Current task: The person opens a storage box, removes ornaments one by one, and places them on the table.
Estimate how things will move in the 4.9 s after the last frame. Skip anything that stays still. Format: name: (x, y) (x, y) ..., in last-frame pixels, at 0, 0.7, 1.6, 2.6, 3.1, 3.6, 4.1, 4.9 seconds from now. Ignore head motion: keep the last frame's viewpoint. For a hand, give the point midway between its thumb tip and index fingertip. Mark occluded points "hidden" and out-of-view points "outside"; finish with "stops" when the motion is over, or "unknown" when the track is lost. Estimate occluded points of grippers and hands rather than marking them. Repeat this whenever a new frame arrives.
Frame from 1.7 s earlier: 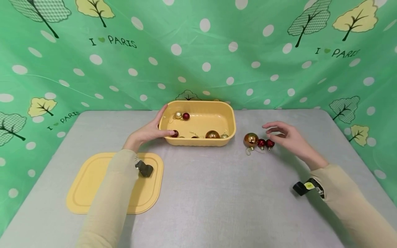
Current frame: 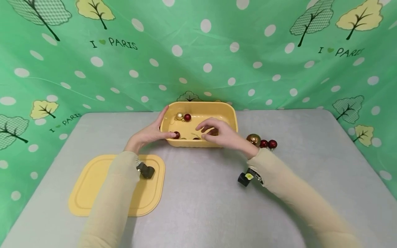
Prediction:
small red ball ornament: (176, 135) (176, 135) (178, 134) (199, 121) (214, 116) (226, 115) (240, 118) (259, 124)
right hand: (198, 134) (176, 131) (173, 138) (198, 121) (214, 116) (226, 114) (239, 115) (256, 124)

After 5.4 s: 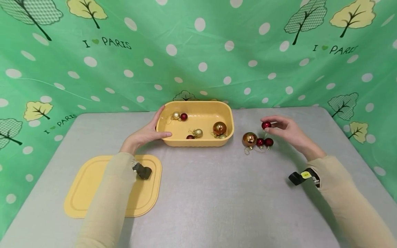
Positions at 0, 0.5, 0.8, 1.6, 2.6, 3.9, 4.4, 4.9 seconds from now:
small red ball ornament: (266, 125) (278, 129) (279, 135) (277, 142) stops
right hand: (262, 125) (273, 130) (275, 135) (276, 143) (277, 141) (236, 125) (203, 129) (191, 134)

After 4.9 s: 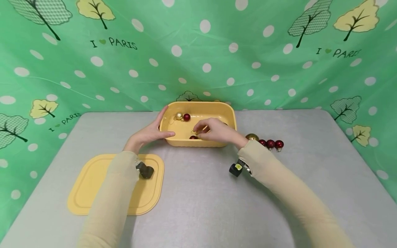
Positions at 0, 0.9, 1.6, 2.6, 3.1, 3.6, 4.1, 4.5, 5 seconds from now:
small red ball ornament: (194, 138) (190, 135) (201, 123) (225, 118) (236, 121) (250, 124) (264, 129) (279, 135) (289, 141)
right hand: (194, 134) (186, 137) (199, 125) (221, 114) (233, 118) (245, 124) (263, 128) (277, 135) (290, 141)

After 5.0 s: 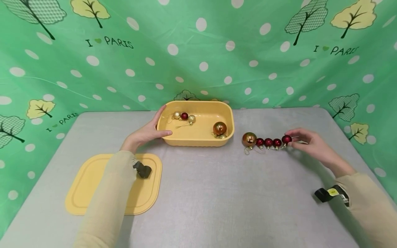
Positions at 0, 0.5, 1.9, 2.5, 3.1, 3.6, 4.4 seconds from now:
large gold ball ornament: (220, 129) (220, 129) (220, 129) (220, 129) (220, 129) (219, 129) (205, 132)
right hand: (288, 139) (287, 143) (270, 132) (242, 131) (224, 126) (213, 122) (199, 127)

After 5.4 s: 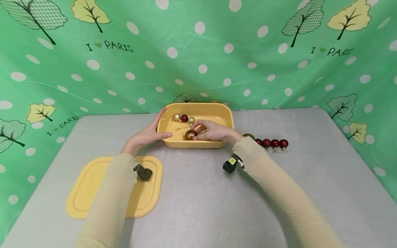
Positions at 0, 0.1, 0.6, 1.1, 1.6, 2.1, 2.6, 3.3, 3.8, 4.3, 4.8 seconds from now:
large gold ball ornament: (190, 136) (191, 134) (201, 125) (222, 120) (236, 125) (248, 134) (254, 148) (255, 156) (255, 155) (252, 155) (251, 154)
right hand: (190, 135) (190, 132) (198, 125) (220, 120) (233, 125) (245, 134) (252, 148) (253, 155) stops

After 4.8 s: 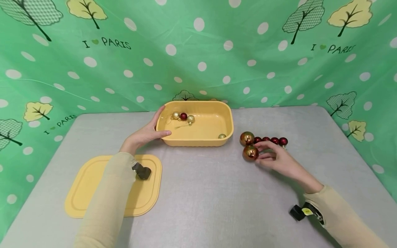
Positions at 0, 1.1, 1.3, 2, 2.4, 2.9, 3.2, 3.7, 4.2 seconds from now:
small gold ball ornament: (222, 136) (222, 136) (222, 136) (222, 136) (222, 136) (222, 136) (222, 136) (206, 134) (188, 137)
right hand: (255, 155) (263, 154) (266, 150) (248, 132) (232, 127) (213, 125) (205, 125) (200, 134) (194, 135)

